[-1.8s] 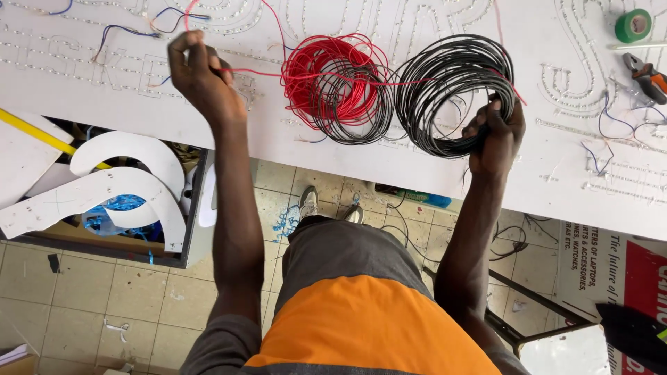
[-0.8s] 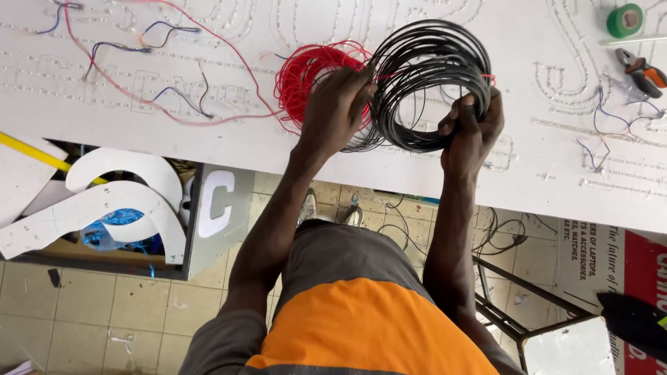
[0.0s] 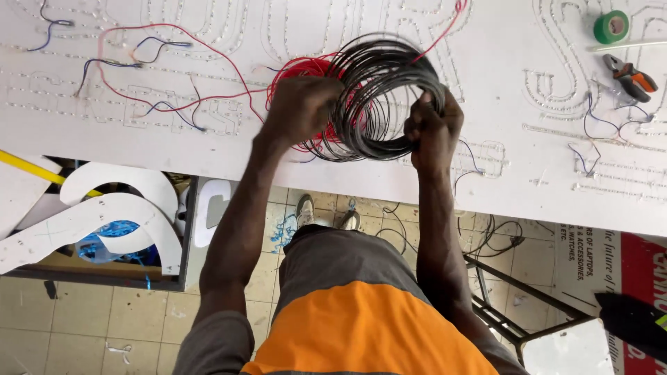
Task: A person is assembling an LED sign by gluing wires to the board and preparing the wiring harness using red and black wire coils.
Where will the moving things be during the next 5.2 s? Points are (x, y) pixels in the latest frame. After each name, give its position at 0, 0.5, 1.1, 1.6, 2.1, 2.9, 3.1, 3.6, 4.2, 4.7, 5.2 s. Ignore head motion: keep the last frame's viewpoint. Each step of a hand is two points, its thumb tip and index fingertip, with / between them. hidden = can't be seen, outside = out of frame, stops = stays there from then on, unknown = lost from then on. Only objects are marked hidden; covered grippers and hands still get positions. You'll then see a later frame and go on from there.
black wire coil: (384, 96) (572, 88) (486, 92) (475, 86) (539, 93) (488, 102) (486, 104) (493, 106) (522, 114) (484, 112) (473, 99)
red wire coil: (304, 92) (319, 96) (317, 99) (315, 97) stops
left hand: (315, 91)/(333, 88) (131, 37)/(136, 44) (273, 99)/(250, 74) (270, 135)/(255, 110) (322, 117)/(318, 104) (342, 124)/(346, 103) (349, 129)/(363, 110) (373, 127)/(369, 108) (338, 89)/(343, 67) (416, 118)/(438, 95) (446, 115)/(435, 93)
right hand: (431, 100)/(434, 96) (583, 130)/(594, 118) (501, 117)/(507, 116) (487, 114)/(488, 112) (524, 124)/(524, 124) (492, 121)/(488, 125) (493, 120)/(489, 124) (498, 118)/(492, 125) (534, 120)/(524, 130) (534, 124)/(522, 125) (497, 128)/(510, 118)

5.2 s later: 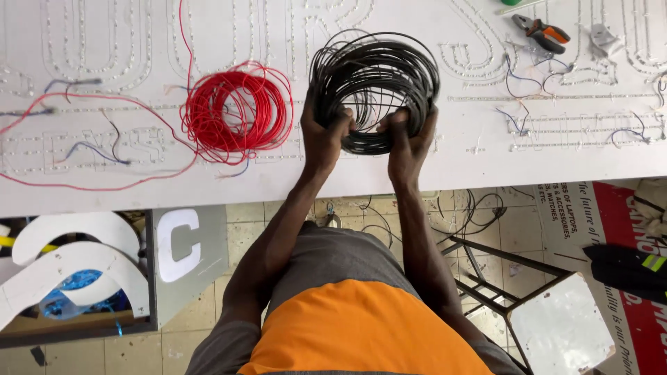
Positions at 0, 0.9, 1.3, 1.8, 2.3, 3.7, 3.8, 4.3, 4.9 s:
black wire coil: (373, 93) (326, 78) (294, 50) (310, 55) (352, 91) (412, 88) (426, 94) (393, 100) (330, 67)
left hand: (353, 113)/(338, 94) (307, 90)/(286, 47) (268, 65)/(262, 61) (298, 80)/(286, 43) (357, 68)/(348, 88) (352, 72)/(352, 49) (356, 74)/(352, 54) (410, 130)/(413, 125) (308, 131)/(316, 123)
right hand: (399, 116)/(414, 104) (381, 53)/(383, 58) (443, 85)/(428, 87) (409, 103)/(415, 94) (395, 80)/(344, 64) (452, 101)/(418, 99) (464, 102)/(428, 102) (391, 148)/(395, 148) (406, 97)/(415, 71)

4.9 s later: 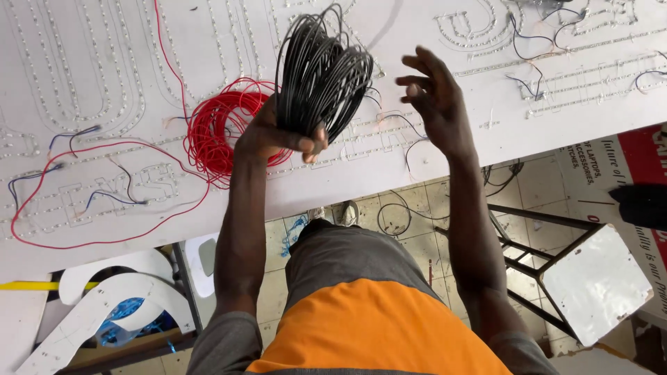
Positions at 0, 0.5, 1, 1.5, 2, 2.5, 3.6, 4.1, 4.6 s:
black wire coil: (323, 77) (339, 98) (358, 84) (354, 93) (353, 98) (349, 101) (336, 92) (328, 89) (342, 93)
left hand: (312, 148)/(319, 137) (315, 137)/(332, 123) (353, 126)/(364, 83) (359, 139)/(374, 82) (357, 142)/(373, 85) (343, 138)/(346, 113) (327, 125)/(322, 102) (293, 111)/(293, 86) (296, 103)/(309, 69)
right hand: (408, 91)/(412, 59) (430, 60)/(419, 66) (477, 58)/(465, 60) (451, 76)/(443, 70) (466, 68)/(460, 64) (470, 68)/(461, 65) (491, 87)/(492, 78) (485, 119)/(485, 112) (403, 74)/(397, 60)

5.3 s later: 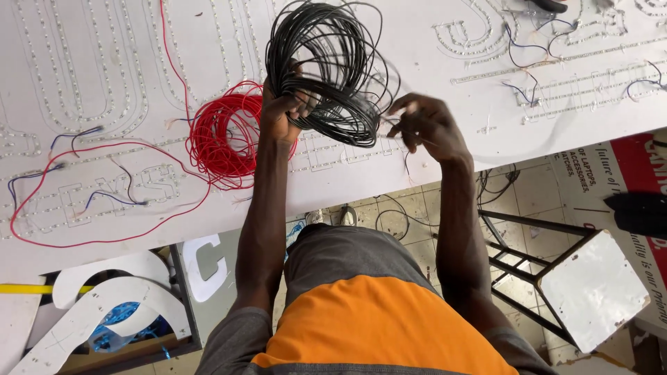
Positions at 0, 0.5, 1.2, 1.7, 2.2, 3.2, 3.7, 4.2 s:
black wire coil: (327, 73) (335, 100) (322, 100) (287, 94) (255, 90) (395, 97) (381, 88) (365, 82)
left hand: (304, 97)/(300, 86) (317, 114)/(305, 112) (301, 109)/(293, 109) (268, 112)/(260, 113) (228, 114)/(227, 113) (365, 108)/(373, 106) (379, 89)/(382, 35) (411, 109)/(410, 44)
right hand: (410, 108)/(396, 108) (418, 119)/(399, 120) (434, 126)/(424, 127) (417, 101)/(445, 67) (453, 88)/(443, 74) (427, 128)/(426, 124) (436, 121)/(418, 104) (476, 67)/(460, 76)

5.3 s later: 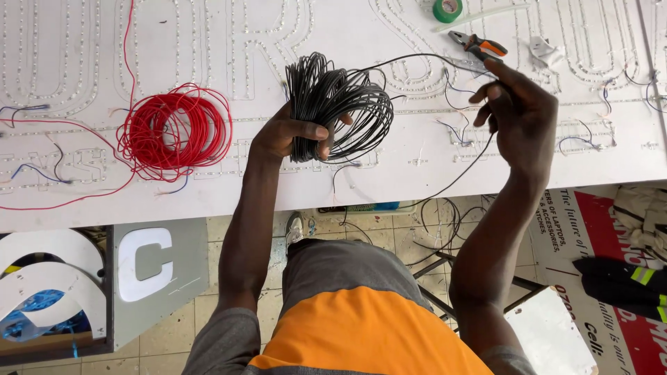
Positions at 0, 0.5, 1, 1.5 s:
black wire coil: (336, 107) (326, 104) (294, 89) (300, 100)
left hand: (325, 134)/(344, 116) (327, 134)/(341, 123) (293, 123)/(312, 110) (294, 128)/(318, 116)
right hand: (492, 86)/(486, 65) (526, 60)/(492, 31) (416, 41)/(384, 40) (392, 37)/(363, 41)

